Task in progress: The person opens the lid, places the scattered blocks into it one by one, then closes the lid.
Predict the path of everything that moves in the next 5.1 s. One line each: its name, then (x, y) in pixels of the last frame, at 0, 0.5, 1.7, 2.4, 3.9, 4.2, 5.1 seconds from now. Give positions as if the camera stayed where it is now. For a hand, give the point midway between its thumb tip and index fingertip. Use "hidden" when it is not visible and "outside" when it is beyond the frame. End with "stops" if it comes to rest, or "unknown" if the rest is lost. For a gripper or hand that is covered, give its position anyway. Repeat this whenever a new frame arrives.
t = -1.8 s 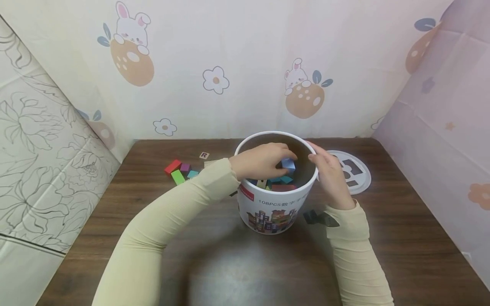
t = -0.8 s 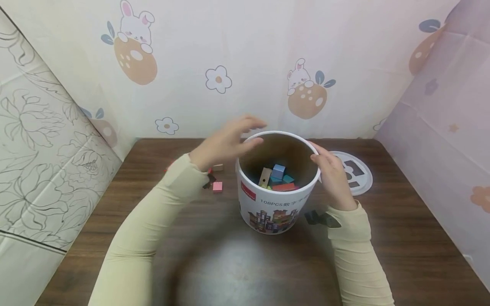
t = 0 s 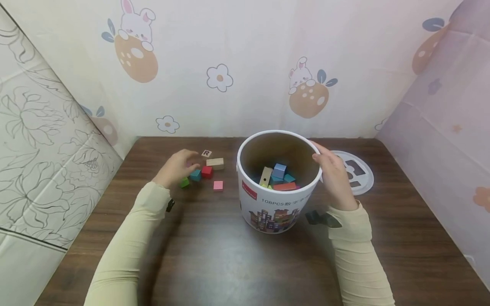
teal cube block: (195, 174) (196, 172) (204, 153) (255, 133) (280, 172) (274, 182) (274, 182)
left hand: (206, 160) (206, 173) (213, 152) (266, 134) (304, 166) (305, 160) (231, 168)

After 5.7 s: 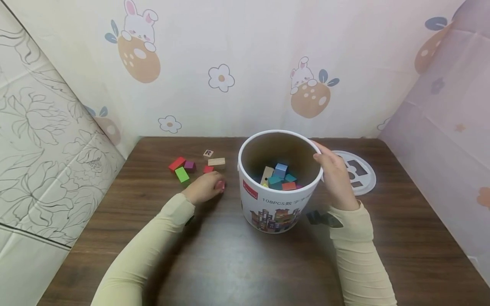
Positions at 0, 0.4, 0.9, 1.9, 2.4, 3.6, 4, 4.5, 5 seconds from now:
pink cube block: (220, 184) (220, 184) (220, 169) (265, 142) (289, 157) hidden hidden hidden hidden
left hand: (230, 186) (231, 187) (232, 169) (278, 143) (303, 160) (292, 142) (245, 132) (222, 158) (218, 167)

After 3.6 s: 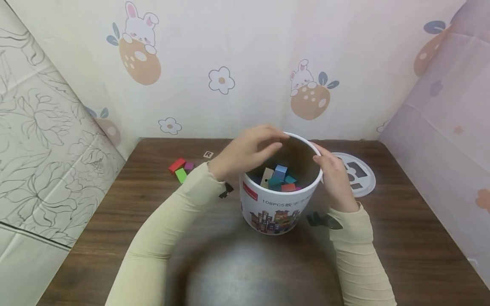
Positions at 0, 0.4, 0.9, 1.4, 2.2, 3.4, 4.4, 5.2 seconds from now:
red cube block: (209, 174) (209, 174) (209, 174) (211, 171) (208, 169) (251, 144) (291, 171) hidden
left hand: (292, 144) (246, 134) (222, 160) (218, 168) (215, 170) (262, 143) (306, 173) (263, 129)

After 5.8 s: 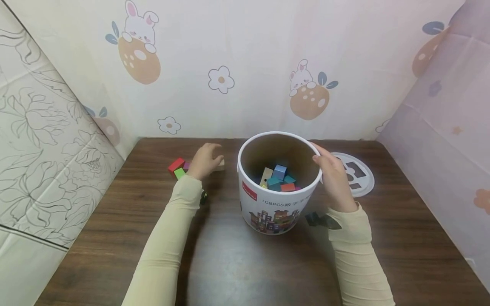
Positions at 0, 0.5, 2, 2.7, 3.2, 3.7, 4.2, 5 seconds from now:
long natural wood block: (220, 164) (220, 163) (227, 131) (285, 142) (298, 158) (296, 166) (284, 187) (284, 187)
left hand: (229, 151) (228, 163) (234, 132) (292, 142) (306, 158) (304, 166) (306, 161) (237, 126)

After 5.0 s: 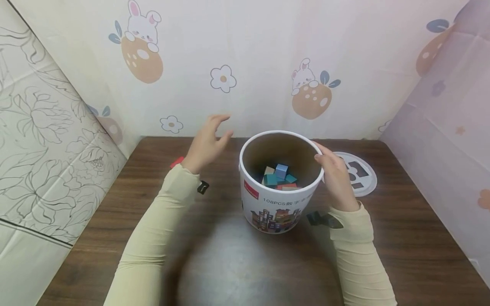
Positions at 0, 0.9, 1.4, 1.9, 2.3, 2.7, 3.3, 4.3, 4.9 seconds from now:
wooden cube with black letter: hidden hidden (213, 154) (216, 153) (222, 142) (230, 128) (281, 145) (289, 165) (277, 183)
left hand: (239, 125) (224, 153) (223, 157) (227, 155) (236, 141) (246, 127) (296, 147) (306, 169) (296, 156)

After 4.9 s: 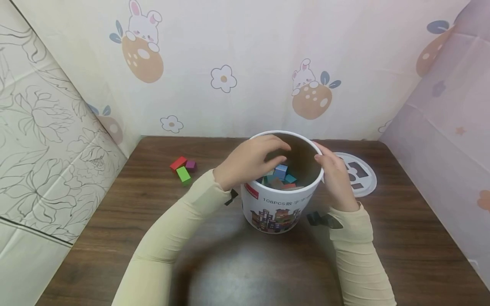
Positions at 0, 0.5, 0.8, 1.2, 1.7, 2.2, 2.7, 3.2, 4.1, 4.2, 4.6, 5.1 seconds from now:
long lime green block: (184, 174) (184, 174) (184, 174) (184, 174) (188, 178) (188, 178) (188, 176) (198, 165) (247, 139) (259, 139) (290, 147) (296, 161)
left hand: (296, 156) (245, 145) (214, 162) (197, 179) (197, 182) (193, 179) (194, 177) (204, 163) (255, 139) (267, 140) (301, 147) (306, 165)

